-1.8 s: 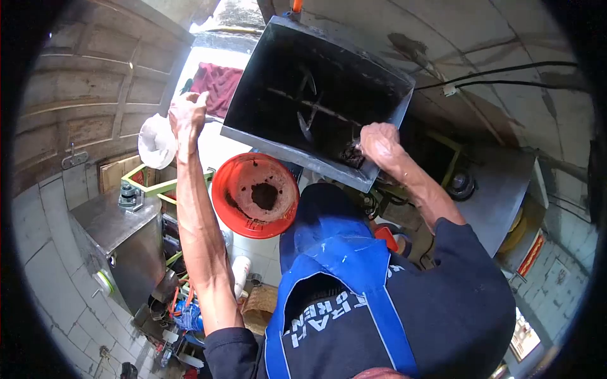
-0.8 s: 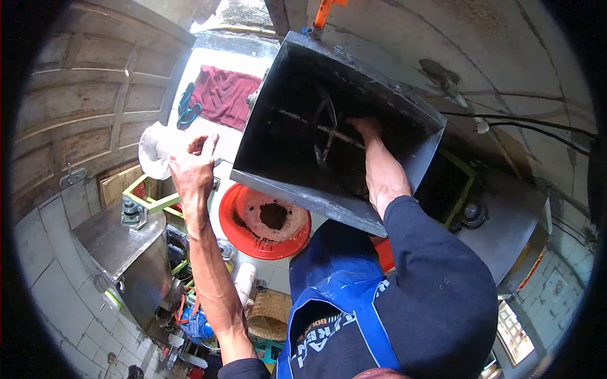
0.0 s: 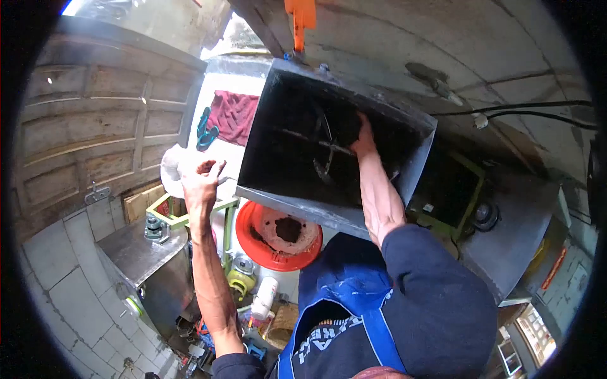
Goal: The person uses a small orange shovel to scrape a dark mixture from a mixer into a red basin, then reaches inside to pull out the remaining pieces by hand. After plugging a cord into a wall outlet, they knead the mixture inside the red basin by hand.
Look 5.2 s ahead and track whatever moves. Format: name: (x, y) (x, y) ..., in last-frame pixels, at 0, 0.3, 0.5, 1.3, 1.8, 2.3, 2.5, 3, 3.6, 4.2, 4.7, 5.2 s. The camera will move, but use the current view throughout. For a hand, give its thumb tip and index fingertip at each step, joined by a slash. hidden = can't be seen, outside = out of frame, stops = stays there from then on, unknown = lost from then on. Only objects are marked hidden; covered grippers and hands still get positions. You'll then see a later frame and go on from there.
steel mixer tub with handle: (335, 147) (338, 149) (336, 147) (341, 153) (336, 151) (335, 153) (337, 149) (335, 157) (333, 161) (323, 169) (321, 154) (309, 148)
handful of dark mixture: (358, 119) (407, 142) (392, 136) (287, 81) (289, 92) (267, 148) (281, 163) (362, 208) (280, 181) (338, 191) (289, 166) (284, 174)
right hand: (358, 111)/(347, 111) (407, 133)/(393, 121) (396, 127)/(380, 126) (314, 77)/(300, 95) (307, 82)/(304, 87) (252, 141)/(258, 144) (273, 144)/(273, 150) (358, 217)/(367, 215) (277, 193)/(287, 187) (320, 194)/(330, 190) (281, 163)/(288, 158) (281, 174)/(292, 173)

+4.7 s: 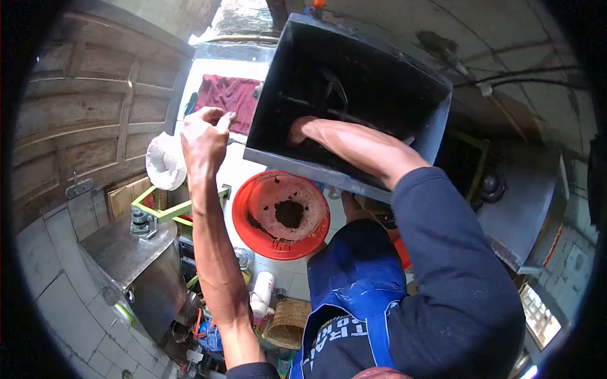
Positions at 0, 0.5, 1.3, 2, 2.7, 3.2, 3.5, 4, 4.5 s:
steel mixer tub with handle: (348, 104) (351, 115) (357, 105) (360, 100) (363, 95) (348, 92) (338, 100) (326, 91) (326, 88)
black power cord with white plug: (487, 90) (487, 90) (487, 90) (487, 90) (487, 90) (487, 90) (488, 85) (477, 141) hidden
handful of dark mixture: (292, 140) (291, 144) (307, 157) hidden hidden hidden hidden hidden hidden
right hand: (284, 136)/(290, 131) (289, 142)/(299, 143) (294, 158)/(294, 150) unknown

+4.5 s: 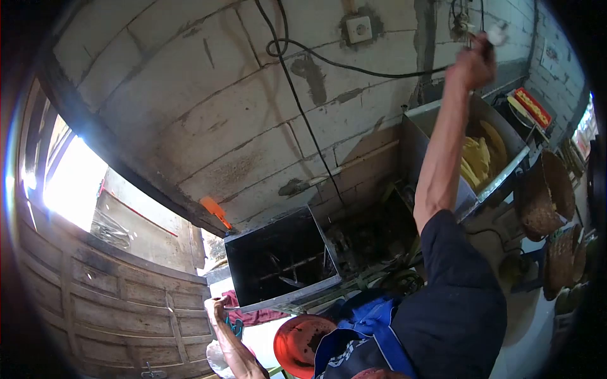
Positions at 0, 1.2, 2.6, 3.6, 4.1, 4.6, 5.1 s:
red plastic basin: (303, 345) (303, 345) (303, 345) (307, 358) (293, 371) (286, 371) (286, 367)
steel mixer tub with handle: (281, 258) (281, 258) (288, 268) stops
black power cord with white plug: (496, 35) (366, 31) (294, 121) hidden hidden hidden hidden
pile of dark mixture: (317, 341) (317, 341) (317, 341) (321, 349) (317, 357) (309, 356) (307, 353)
left hand: (227, 304)/(227, 303) (223, 299)/(226, 293) (212, 321)/(213, 320) (330, 364)/(339, 369) outside (298, 378)/(306, 378) (294, 373)/(302, 375)
right hand: (479, 35)/(472, 29) (360, 35)/(372, 30) (183, 29)/(181, 6) (331, 354)/(317, 354) (328, 355)/(321, 357) (331, 357)/(328, 357) (334, 354)/(330, 355)

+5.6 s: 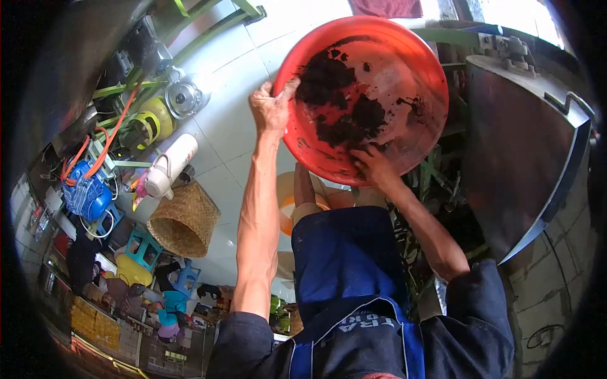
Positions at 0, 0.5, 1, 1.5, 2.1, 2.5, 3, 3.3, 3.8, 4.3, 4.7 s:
red plastic basin: (361, 99) (364, 104) (365, 99) (348, 92) (350, 87) (346, 94) (352, 95) (351, 97) (357, 102) (360, 102) (355, 102)
pile of dark mixture: (338, 98) (343, 101) (344, 98) (325, 72) (329, 70) (342, 74) (349, 78) (349, 79) (355, 83) (359, 86) (370, 94)
left hand: (298, 79)/(289, 91) (307, 75)/(294, 82) (307, 78)/(299, 90) (276, 98)/(278, 107) (280, 117)/(285, 119) (274, 111)/(278, 117) (277, 106)/(280, 113) (274, 102)/(280, 117) (282, 97)/(285, 113) (286, 97)/(288, 113) (282, 92)/(277, 114)
right hand: (346, 167)/(339, 155) (366, 169)/(364, 162) (349, 172)/(346, 157) (369, 163)/(363, 148) (346, 165)/(337, 148) (356, 166)/(354, 150) (318, 160)/(312, 138) (349, 156)/(332, 139) (355, 153)/(342, 147) (362, 127)/(356, 107) (341, 157)/(329, 142)

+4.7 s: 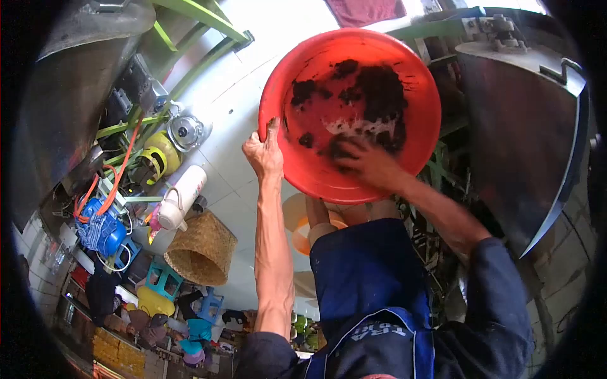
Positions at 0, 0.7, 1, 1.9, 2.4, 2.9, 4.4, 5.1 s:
red plastic basin: (350, 116) (364, 118) (357, 107) (362, 115) (360, 95) (369, 94) (378, 117) (377, 118)
pile of dark mixture: (365, 104) (373, 103) (366, 89) (372, 99) (362, 68) (363, 63) (353, 111) (356, 112)
left hand: (275, 117)/(274, 139) (281, 121)/(285, 142) (278, 119)/(282, 133) (287, 115)/(287, 136) (278, 144)/(300, 145) (354, 176)/(350, 183) (342, 181)/(332, 172) (234, 109)/(232, 109)
right hand: (345, 173)/(331, 160) (318, 169)/(310, 151) (314, 160)/(306, 144) (313, 160)/(307, 139) (290, 118)/(289, 91) (280, 85)/(301, 68) (331, 139)/(323, 118) (358, 149)/(357, 130)

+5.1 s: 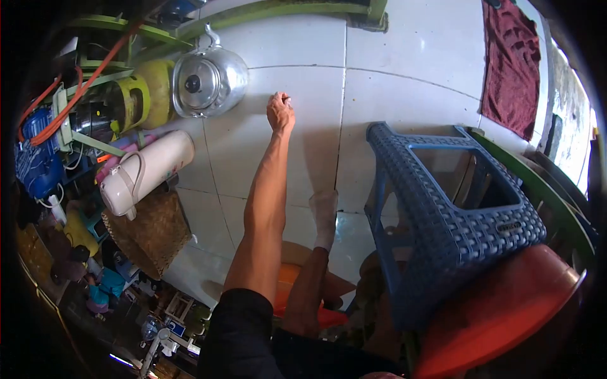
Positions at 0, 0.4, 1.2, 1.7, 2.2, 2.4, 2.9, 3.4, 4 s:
red plastic basin: (498, 313) (506, 338) (508, 344) (511, 341) (507, 334) (507, 329) (527, 322) (524, 321) (517, 326)
pile of dark mixture: (504, 321) (504, 321) (513, 334) (515, 336) (510, 327) (502, 313) (510, 331) (513, 346) (495, 324)
small dark crumb: (285, 99) (334, 234) outside hidden hidden hidden hidden hidden hidden
left hand: (289, 100)/(285, 98) (342, 235)/(337, 222) outside outside (502, 343)/(469, 333) (511, 324)/(473, 327) (519, 347)/(487, 329) (517, 349)/(488, 312) (543, 317)/(494, 306)
right hand: (446, 321)/(465, 301) (449, 329)/(477, 313) (458, 378)/(481, 352) (482, 359)/(520, 334) (543, 290)/(554, 279) (445, 357)/(470, 339) (497, 334)/(524, 311) (491, 364)/(515, 341) (464, 332)/(476, 316)

